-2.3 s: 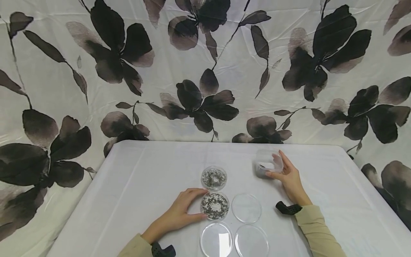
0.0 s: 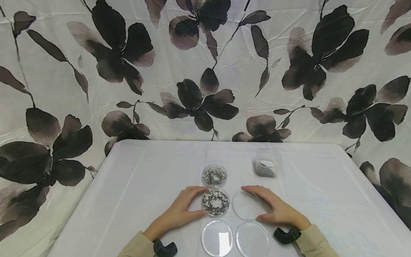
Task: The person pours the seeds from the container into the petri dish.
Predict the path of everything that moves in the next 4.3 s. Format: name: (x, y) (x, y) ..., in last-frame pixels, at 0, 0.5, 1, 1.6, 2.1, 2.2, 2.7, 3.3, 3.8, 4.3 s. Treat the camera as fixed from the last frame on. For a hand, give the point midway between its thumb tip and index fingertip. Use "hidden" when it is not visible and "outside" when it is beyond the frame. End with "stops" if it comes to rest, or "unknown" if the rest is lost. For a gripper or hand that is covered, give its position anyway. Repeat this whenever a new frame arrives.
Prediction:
clear petri dish lid: (247, 205) (244, 204) (242, 203) (243, 202) (243, 201) (243, 201) (242, 199) (234, 197) (224, 195) (217, 197)
right hand: (245, 203) (241, 202) (238, 200) (238, 198) (238, 195) (238, 194) (235, 191) (226, 190) (217, 191) (208, 194)

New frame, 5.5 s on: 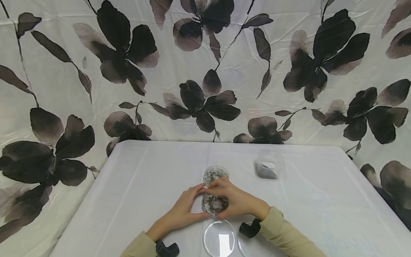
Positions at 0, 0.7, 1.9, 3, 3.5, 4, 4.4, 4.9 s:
left hand: (201, 197) (201, 198) (202, 198) (195, 210) (199, 231) (208, 236) stops
right hand: (204, 203) (199, 203) (200, 205) (229, 170) (265, 152) (278, 155) (268, 161) (266, 163)

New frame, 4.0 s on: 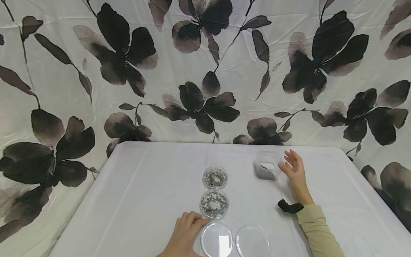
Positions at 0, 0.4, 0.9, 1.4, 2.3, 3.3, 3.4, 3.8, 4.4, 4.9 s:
clear plastic seed container: (268, 166) (269, 165) (269, 166) (272, 164) (255, 168) (226, 203) (224, 206) (221, 208) (219, 210) (217, 211)
right hand: (277, 156) (267, 162) (265, 165) (266, 161) (251, 167) (222, 197) (221, 199) (218, 204) stops

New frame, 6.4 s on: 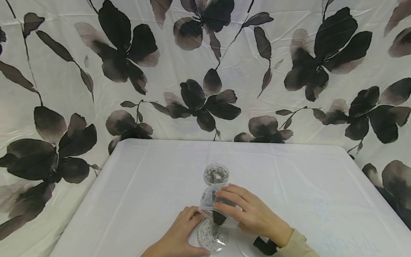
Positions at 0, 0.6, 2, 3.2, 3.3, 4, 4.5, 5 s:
clear plastic seed container: (219, 206) (220, 205) (228, 197) (271, 167) stops
right hand: (219, 202) (220, 201) (224, 192) (268, 165) (268, 166) (274, 172) (262, 202) (248, 232)

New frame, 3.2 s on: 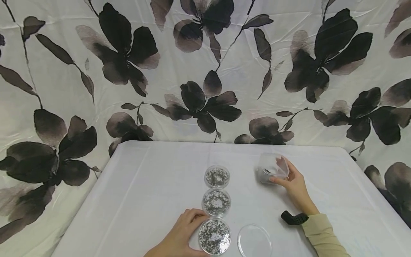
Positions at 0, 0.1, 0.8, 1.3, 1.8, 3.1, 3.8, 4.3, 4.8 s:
clear petri dish lid: (254, 242) (254, 242) (254, 242) (254, 242) (255, 242) (249, 235) (247, 233) (237, 232) (224, 234)
right hand: (269, 166) (269, 168) (275, 174) (264, 204) (249, 234) (242, 231) (238, 227) (229, 226) (217, 228)

